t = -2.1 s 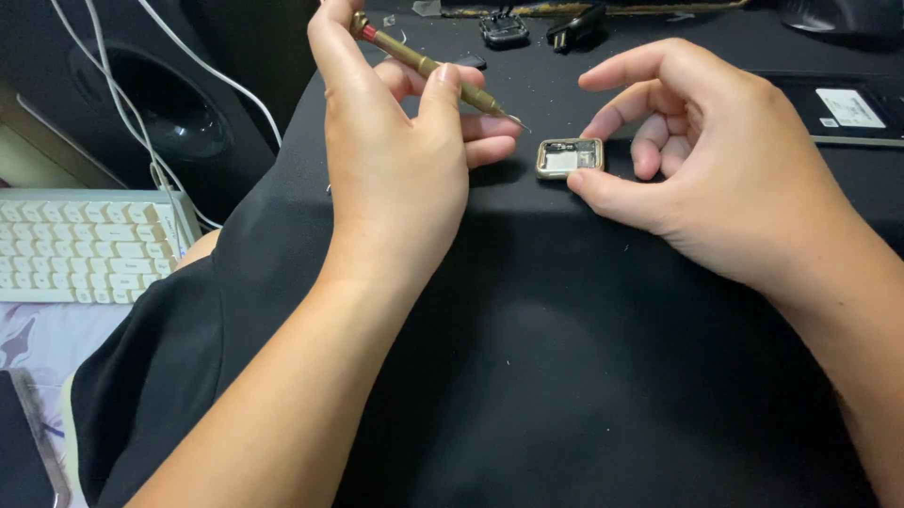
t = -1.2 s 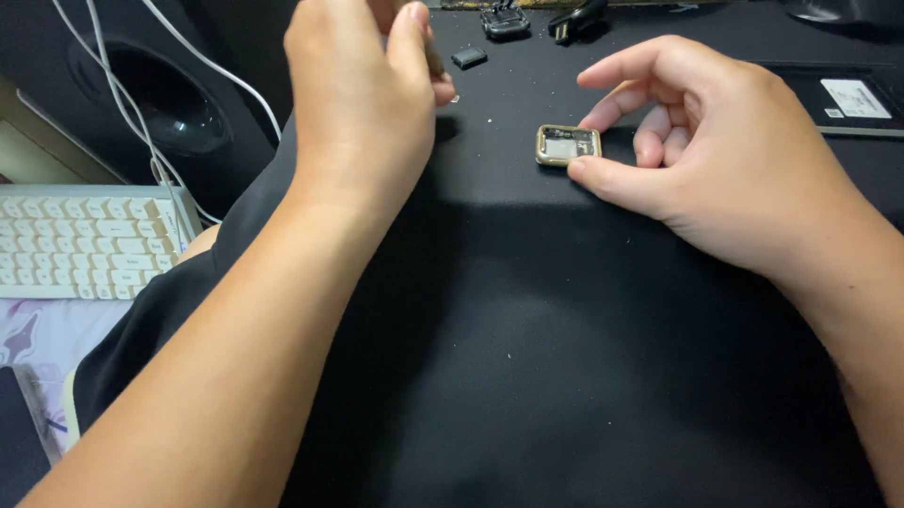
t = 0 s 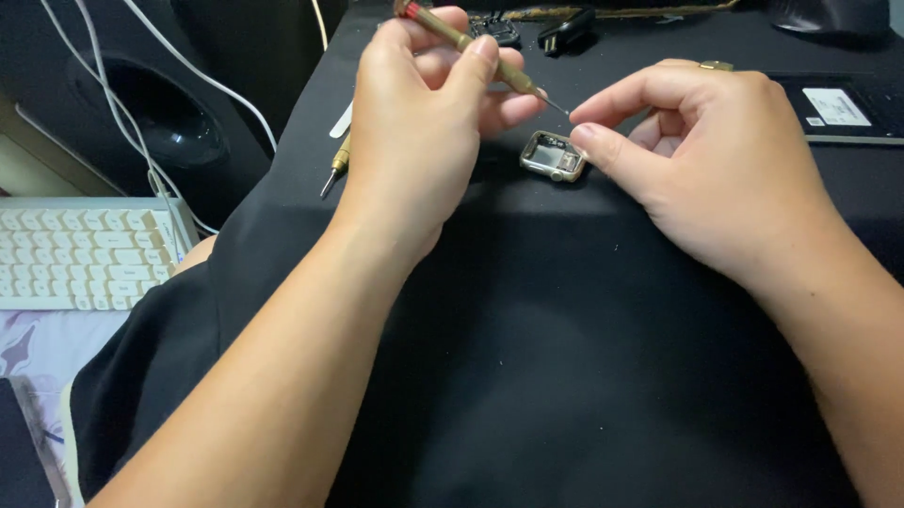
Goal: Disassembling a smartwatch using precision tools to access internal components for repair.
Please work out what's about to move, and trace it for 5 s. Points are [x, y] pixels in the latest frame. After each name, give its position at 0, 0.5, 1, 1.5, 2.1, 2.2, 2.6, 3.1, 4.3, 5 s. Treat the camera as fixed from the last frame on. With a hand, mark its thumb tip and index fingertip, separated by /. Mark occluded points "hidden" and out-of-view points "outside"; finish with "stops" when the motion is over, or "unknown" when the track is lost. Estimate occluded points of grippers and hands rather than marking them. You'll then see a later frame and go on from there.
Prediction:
brass screwdriver with red band: [477, 51] [489, 56] [492, 57] [493, 57] [497, 54] [497, 54] [449, 48] [491, 75] [518, 77] [551, 113]
left hand: [485, 43]/[471, 25] [499, 58]/[490, 24] [499, 56]/[490, 29] [504, 56]/[491, 29] [511, 52]/[494, 32] [510, 50]/[490, 29] [472, 42]/[418, 14] [514, 86]/[461, 45] [542, 101]/[500, 49] [567, 109]/[567, 87]
right hand: [574, 140]/[576, 135] [567, 144]/[587, 151] [569, 146]/[585, 149] [570, 145]/[586, 148] [569, 147]/[579, 149] [564, 152]/[578, 133] [550, 189]/[578, 83] [551, 172]/[584, 82] [553, 170]/[584, 95] [582, 168]/[584, 99]

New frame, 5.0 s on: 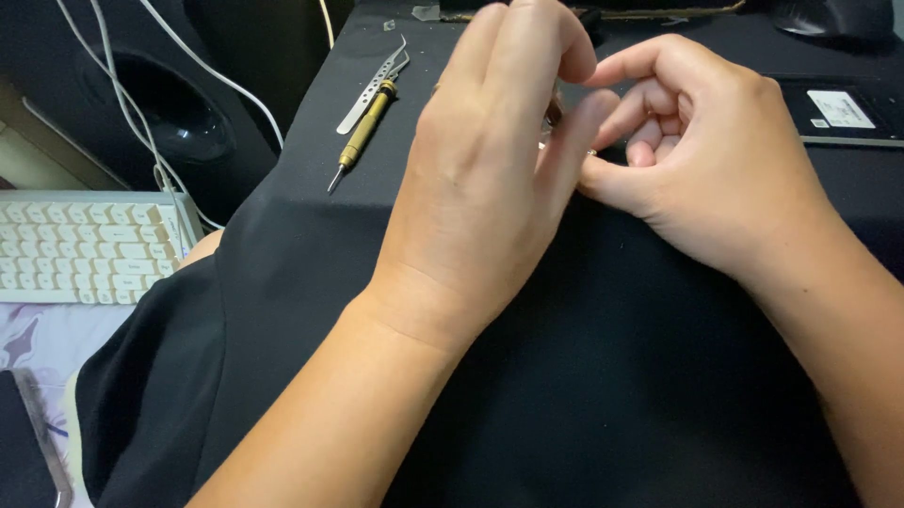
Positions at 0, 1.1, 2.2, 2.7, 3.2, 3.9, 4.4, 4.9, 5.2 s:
brass screwdriver with red band: [554, 107] hidden hidden hidden hidden [535, 78] [419, 62] [407, 85] [423, 93]
left hand: [570, 104]/[570, 81] [555, 107]/[606, 38] [558, 97]/[650, 13] [590, 96]/[677, 2] [578, 77]/outside [551, 68]/outside [430, 59]/outside [382, 34]/[372, 9] [392, 40]/outside
right hand: [583, 165]/[586, 96] [579, 173]/[582, 94] [582, 173]/[575, 98] [577, 174]/[585, 106] [578, 169]/[585, 105] [564, 160]/[579, 98] [564, 179]/[567, 103] [572, 177]/[568, 108] [574, 174]/[569, 108]

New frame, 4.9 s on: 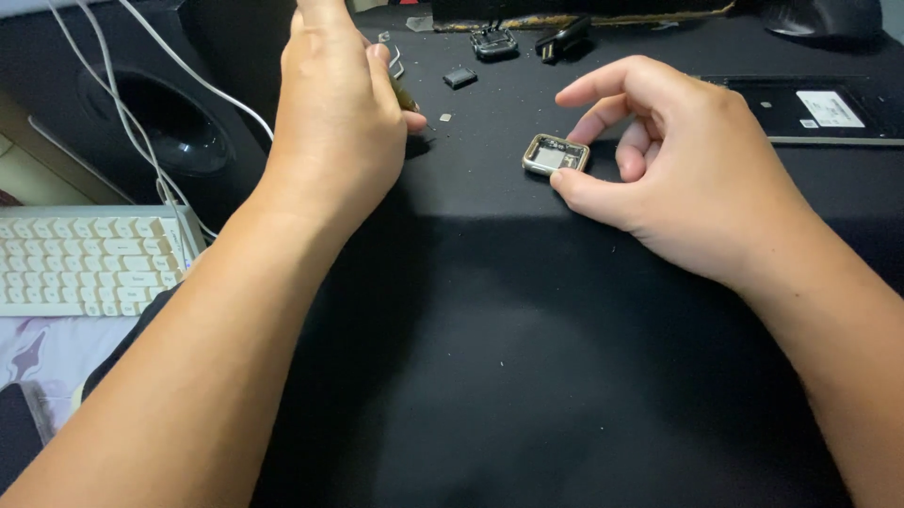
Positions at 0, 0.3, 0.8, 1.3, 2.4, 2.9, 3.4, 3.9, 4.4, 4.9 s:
brass screwdriver with red band: [400, 95] [416, 102] hidden hidden [422, 75] [443, 57] [388, 41] [578, 12] [437, 31] [481, 23]
gold smartwatch case: [555, 157] [555, 155] [553, 156] [555, 153] [513, 126] [516, 131] [492, 81] [617, 128] stops
opened smartphone chassis: [791, 111] [791, 111] [791, 111] [791, 111] [791, 111] [766, 108] [552, 134] [586, 147] [571, 146] [571, 146]
yellow-edged square watch part: hidden hidden hidden hidden [705, 96] [706, 101] [506, 130] [505, 132] [505, 134] [536, 134]
left hand: [374, 46]/[364, 22] [384, 52]/[374, 7] [390, 69]/outside [372, 58]/[417, 86] [481, 112]/[485, 87] [528, 143]/[507, 126] [506, 90]/[478, 88] [615, 144]/[596, 110] [510, 141]/[495, 123] [546, 154]/[518, 127]
right hand: [563, 181]/[557, 113] [564, 178]/[558, 113] [563, 179]/[557, 114] [564, 178]/[558, 113] [707, 122]/[723, 32] [754, 149]/[755, 59] [554, 176]/[555, 87] [609, 173]/[621, 54] [627, 142]/[621, 62] [637, 141]/[622, 67]

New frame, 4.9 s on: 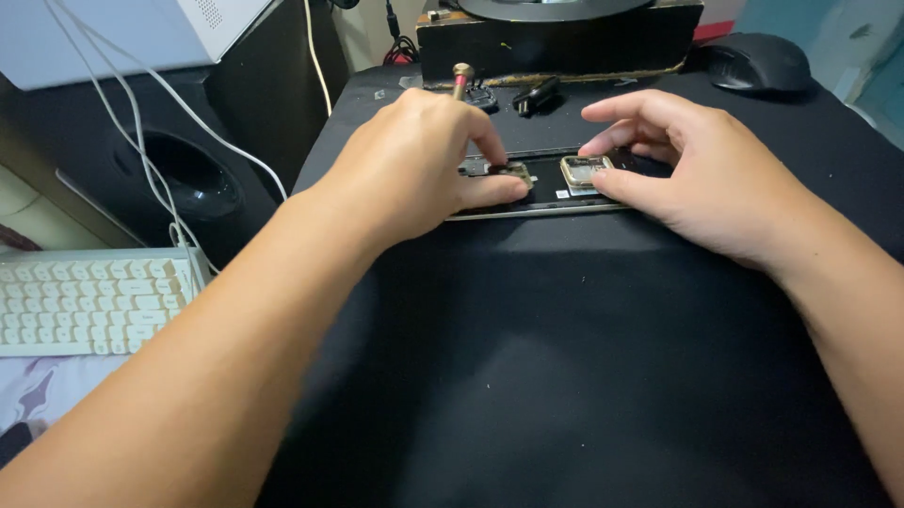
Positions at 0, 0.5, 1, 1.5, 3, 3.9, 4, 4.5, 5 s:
brass screwdriver with red band: [460, 87] [466, 21] hidden hidden hidden hidden hidden hidden [366, 121]
yellow-edged square watch part: [511, 176] [531, 184] stops
glossy black watch part: [537, 96] [546, 96] [570, 124] [580, 129] [560, 131] [576, 128] stops
small black watch battery: [446, 129] [446, 129] [446, 129] [446, 129] [446, 129] [446, 129] [446, 129] [505, 145] [576, 164]
left hand: [521, 194]/[497, 171] [530, 95]/[510, 101] [559, 110]/[536, 113] [551, 112]/[536, 104] [402, 56]/[423, 37] [395, 96]/[402, 92] [442, 114]/[428, 111] [463, 128]/[446, 128] [591, 138]/[580, 150]
right hand: [597, 181]/[581, 120] [595, 187]/[581, 120] [595, 193]/[582, 117] [607, 168]/[616, 91] [576, 138]/[573, 89] [602, 109]/[594, 83] [612, 99]/[601, 78] [617, 97]/[605, 78] [608, 100]/[598, 81]

